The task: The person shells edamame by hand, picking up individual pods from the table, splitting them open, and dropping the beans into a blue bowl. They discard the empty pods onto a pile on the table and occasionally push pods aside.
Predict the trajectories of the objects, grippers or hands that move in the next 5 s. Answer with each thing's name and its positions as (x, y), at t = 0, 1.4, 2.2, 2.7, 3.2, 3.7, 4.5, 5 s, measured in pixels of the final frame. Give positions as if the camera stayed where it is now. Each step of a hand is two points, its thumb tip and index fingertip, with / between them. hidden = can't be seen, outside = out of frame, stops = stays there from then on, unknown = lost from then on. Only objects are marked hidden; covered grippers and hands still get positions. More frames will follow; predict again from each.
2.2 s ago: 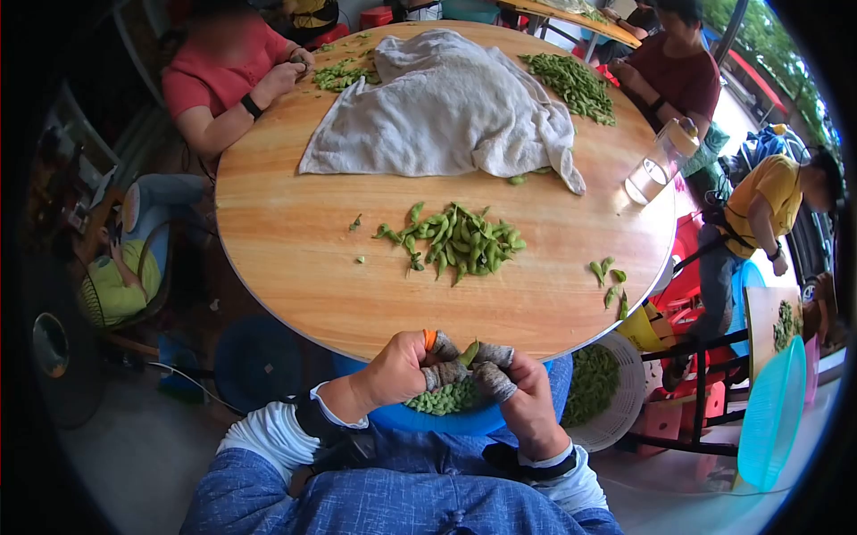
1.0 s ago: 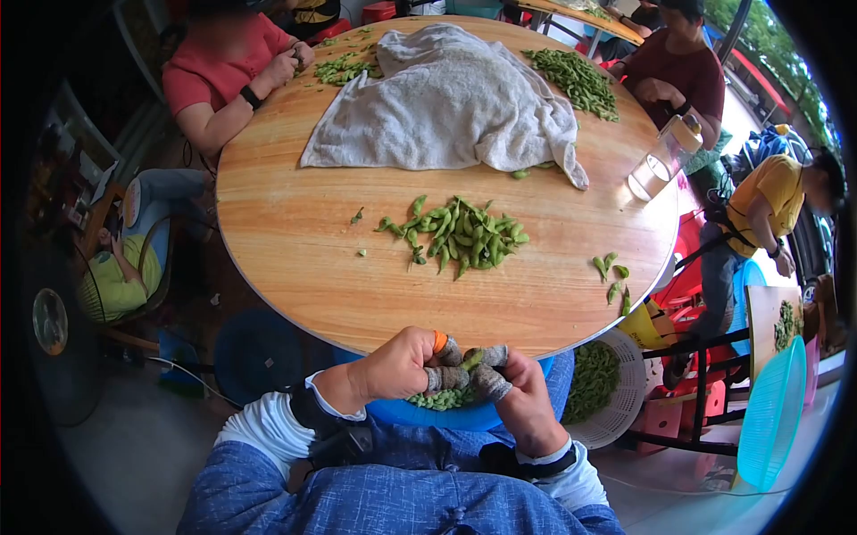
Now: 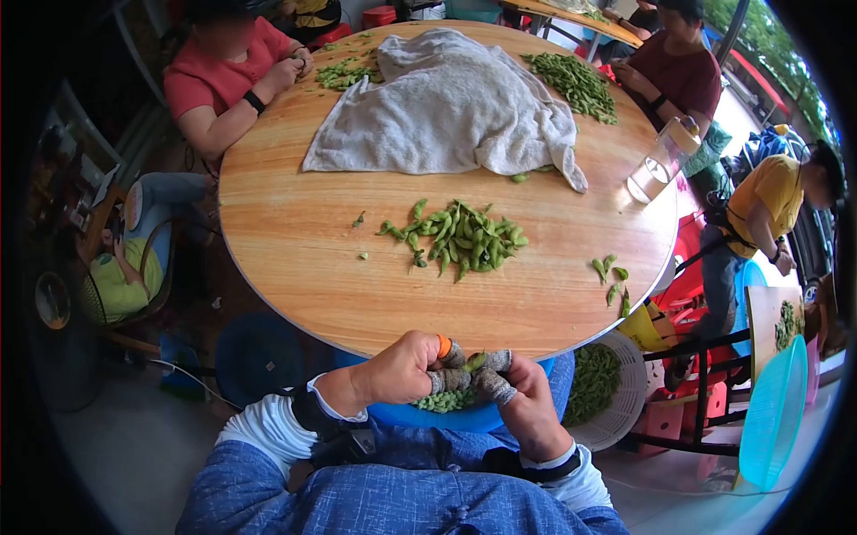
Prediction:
green edamame pod: (474, 362) (547, 364) hidden hidden hidden hidden hidden hidden
green edamame pod: hidden hidden (459, 311) (470, 348) (470, 346) (464, 359) (458, 363) (483, 385)
left hand: (464, 386)/(469, 379) (444, 377)/(455, 368) (454, 310)/(453, 313) (462, 351)/(463, 335) (465, 357)/(468, 339) (450, 382)/(460, 357) (454, 373)/(457, 365) (448, 406)/(462, 390)
right hand: (480, 379)/(472, 365) (551, 372)/(554, 356) (510, 354)/(501, 338) (483, 359)/(472, 359) (476, 357)/(469, 348) (478, 364)/(469, 353) (470, 375)/(466, 364) (493, 391)/(487, 376)

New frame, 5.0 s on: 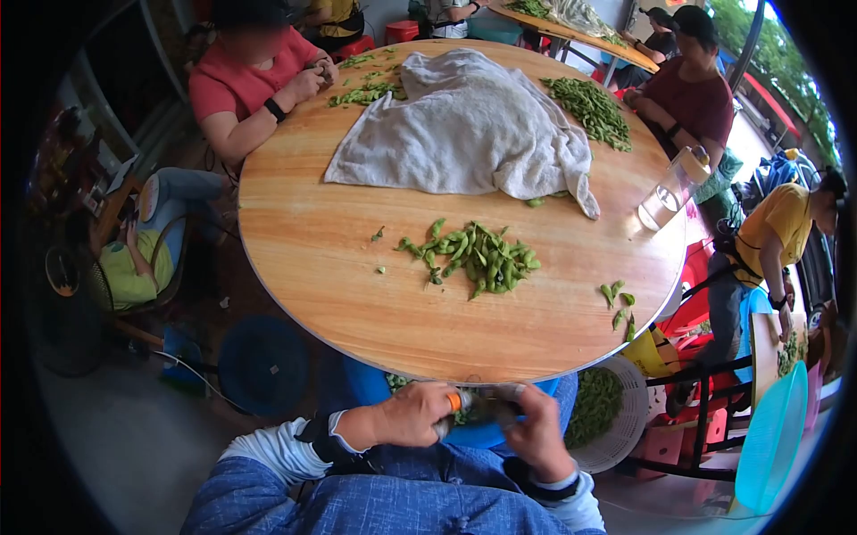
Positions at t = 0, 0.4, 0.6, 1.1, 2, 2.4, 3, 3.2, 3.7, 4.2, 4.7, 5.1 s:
green edamame pod: (437, 227) (437, 227) (443, 246) (460, 298) (480, 359) (481, 360) (462, 372) (522, 369) hidden hidden hidden hidden
short edamame pod: hidden hidden hidden hidden (397, 295) (397, 295) (397, 295) (397, 295) (404, 302) (474, 372) stops
left hand: (454, 418)/(469, 404) (439, 258)/(432, 252) (431, 229)/(428, 225) (450, 292)/(450, 296) (466, 359)/(469, 356) (447, 384)/(466, 360) (457, 382)/(465, 374) (448, 383)/(458, 366) (419, 313)/(420, 311) (467, 368)/(465, 377) (470, 371)/(468, 385) (472, 377)/(470, 379)
right hand: (500, 406)/(495, 391) (605, 404)/(608, 393) (581, 402)/(584, 391) (499, 367)/(493, 349) (487, 370)/(478, 361) (487, 371)/(480, 362) (474, 388)/(472, 376) (527, 379)/(529, 367) (562, 383)/(561, 370) (489, 384)/(480, 371) (488, 386)/(481, 371) (484, 376)/(478, 369)

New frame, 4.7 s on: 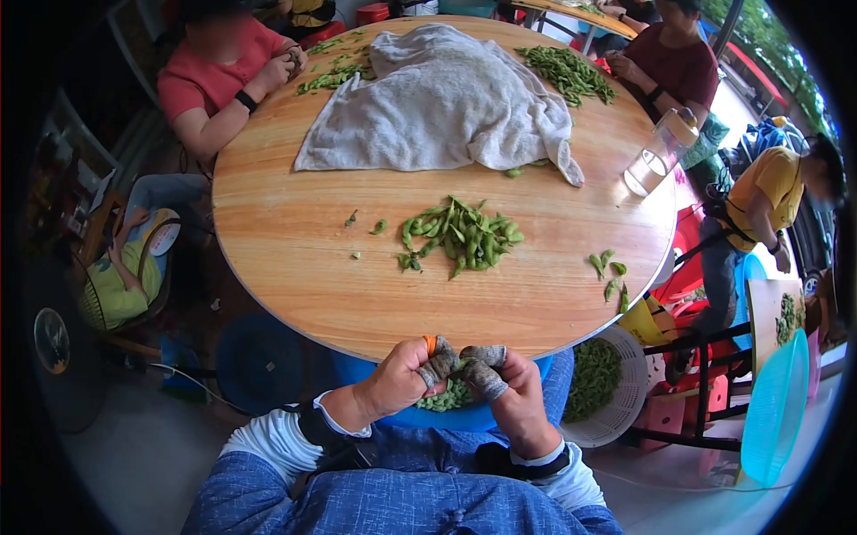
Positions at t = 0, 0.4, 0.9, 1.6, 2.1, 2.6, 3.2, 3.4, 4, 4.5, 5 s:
green edamame pod: hidden hidden hidden hidden hidden hidden hidden hidden hidden (392, 234) (452, 339)
left hand: (453, 357)/(453, 371) (456, 362)/(456, 364) (455, 387)/(462, 367) (452, 374)/(447, 370) (448, 367)/(442, 365) (439, 361)/(448, 359) (442, 369)/(450, 357) (444, 370)/(450, 364) (399, 259)/(399, 248) (391, 231)/(395, 223) (445, 343)/(440, 325)
right hand: (473, 371)/(465, 356) (469, 360)/(462, 353) (469, 374)/(462, 361) (466, 374)/(459, 359) (468, 368)/(461, 361) (458, 377)/(456, 359) (461, 378)/(457, 361) (462, 375)/(462, 360) (633, 349)/(633, 343) (576, 351)/(577, 336) (465, 348)/(462, 333)

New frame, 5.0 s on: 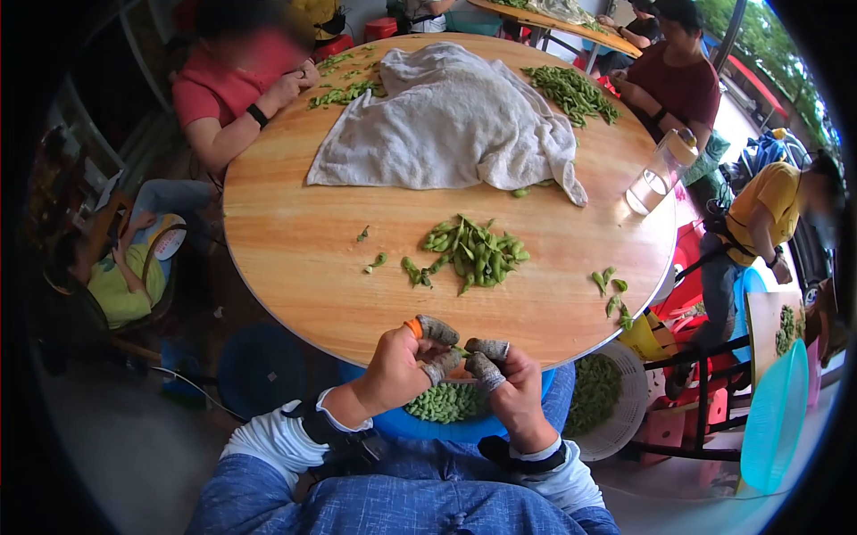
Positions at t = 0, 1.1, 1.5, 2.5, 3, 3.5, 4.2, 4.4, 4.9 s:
green edamame pod: (462, 352) (475, 370) (476, 366) (465, 388) hidden hidden hidden hidden hidden
green edamame pod: hidden hidden hidden hidden hidden (462, 346) (474, 369) stops
left hand: (455, 355)/(451, 338) (460, 384)/(473, 371) (462, 388)/(473, 378) (459, 397)/(470, 393) (398, 260)/(404, 248) (452, 351)/(450, 346) (466, 376)/(463, 376) (464, 378)/(463, 378) (461, 376)/(463, 363)
right hand: (475, 360)/(471, 346) (487, 381)/(475, 368) (485, 375)/(476, 368) (479, 391)/(478, 378) (613, 371)/(617, 358) (479, 360)/(468, 350) (485, 380)/(474, 375) (482, 384)/(474, 371) (482, 375)/(477, 364)

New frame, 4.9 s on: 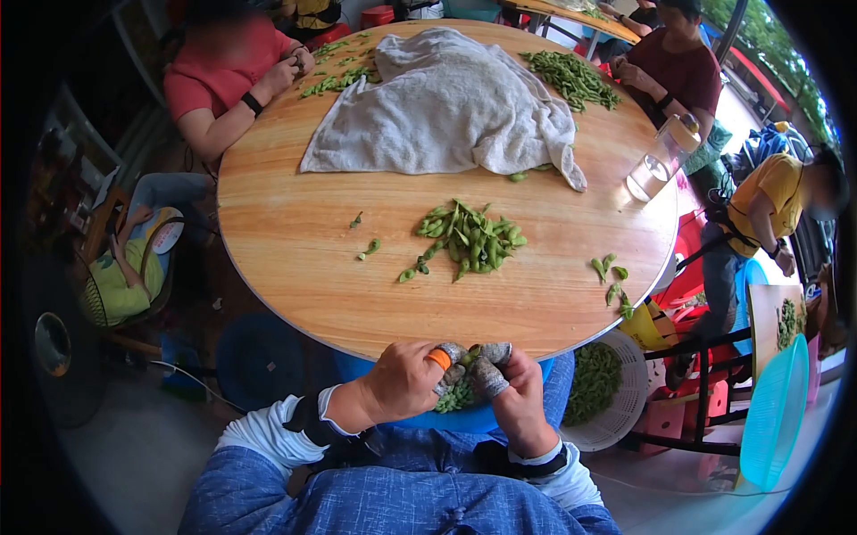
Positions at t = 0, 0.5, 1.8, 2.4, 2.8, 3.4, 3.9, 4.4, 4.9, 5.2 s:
green edamame pod: (469, 356) (455, 377) hidden hidden hidden hidden hidden hidden hidden hidden
green edamame pod: hidden hidden (475, 339) (487, 349) (476, 353) (471, 362) (465, 360) (454, 385) hidden hidden
left hand: (454, 366)/(456, 352) (451, 388)/(455, 384) (468, 332)/(466, 314) (479, 355)/(473, 331) (467, 371)/(474, 345) (453, 380)/(466, 354) (453, 370)/(460, 366) (443, 382)/(455, 382) (477, 278)/(473, 265) (449, 281)/(452, 274)
right hand: (476, 365)/(471, 354) (463, 396)/(462, 383) (487, 352)/(475, 347) (491, 370)/(482, 356) (485, 359)/(478, 350) (486, 368)/(478, 354) (475, 376)/(471, 361) (466, 403)/(463, 389) (623, 377)/(629, 363) (552, 363)/(555, 345)

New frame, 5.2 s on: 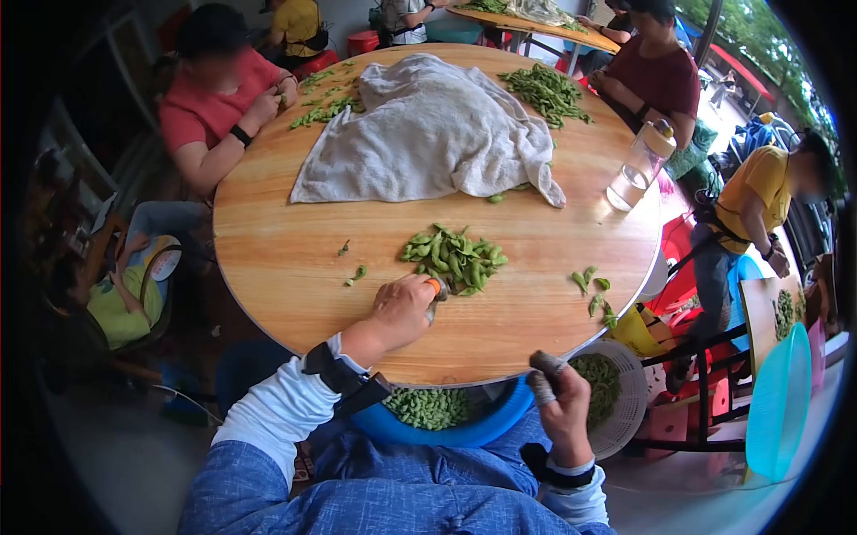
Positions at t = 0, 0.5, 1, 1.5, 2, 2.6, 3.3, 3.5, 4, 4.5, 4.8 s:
plump green edamame pod: hidden hidden (444, 361) (450, 362) (457, 366) (456, 367) (453, 377) (453, 375) (433, 359) (449, 367) (453, 373)
left hand: (431, 302)/(434, 295) (433, 301)/(420, 291) (447, 373)/(442, 333) (439, 364)/(438, 378) (439, 378)/(444, 376) (439, 386)/(438, 366) (444, 386)/(440, 390) (446, 383)/(442, 391) (434, 370)/(440, 362) (445, 387)/(446, 375) (447, 391)/(444, 381)
right hand: (533, 375)/(535, 358) (498, 376)/(498, 359) (461, 359)/(451, 347) (472, 373)/(462, 360) (466, 378)/(456, 372) (465, 377)/(458, 367) (464, 389)/(455, 376) (458, 393)/(453, 380) (467, 376)/(463, 362) (463, 377)/(458, 358) (460, 379)/(452, 362)

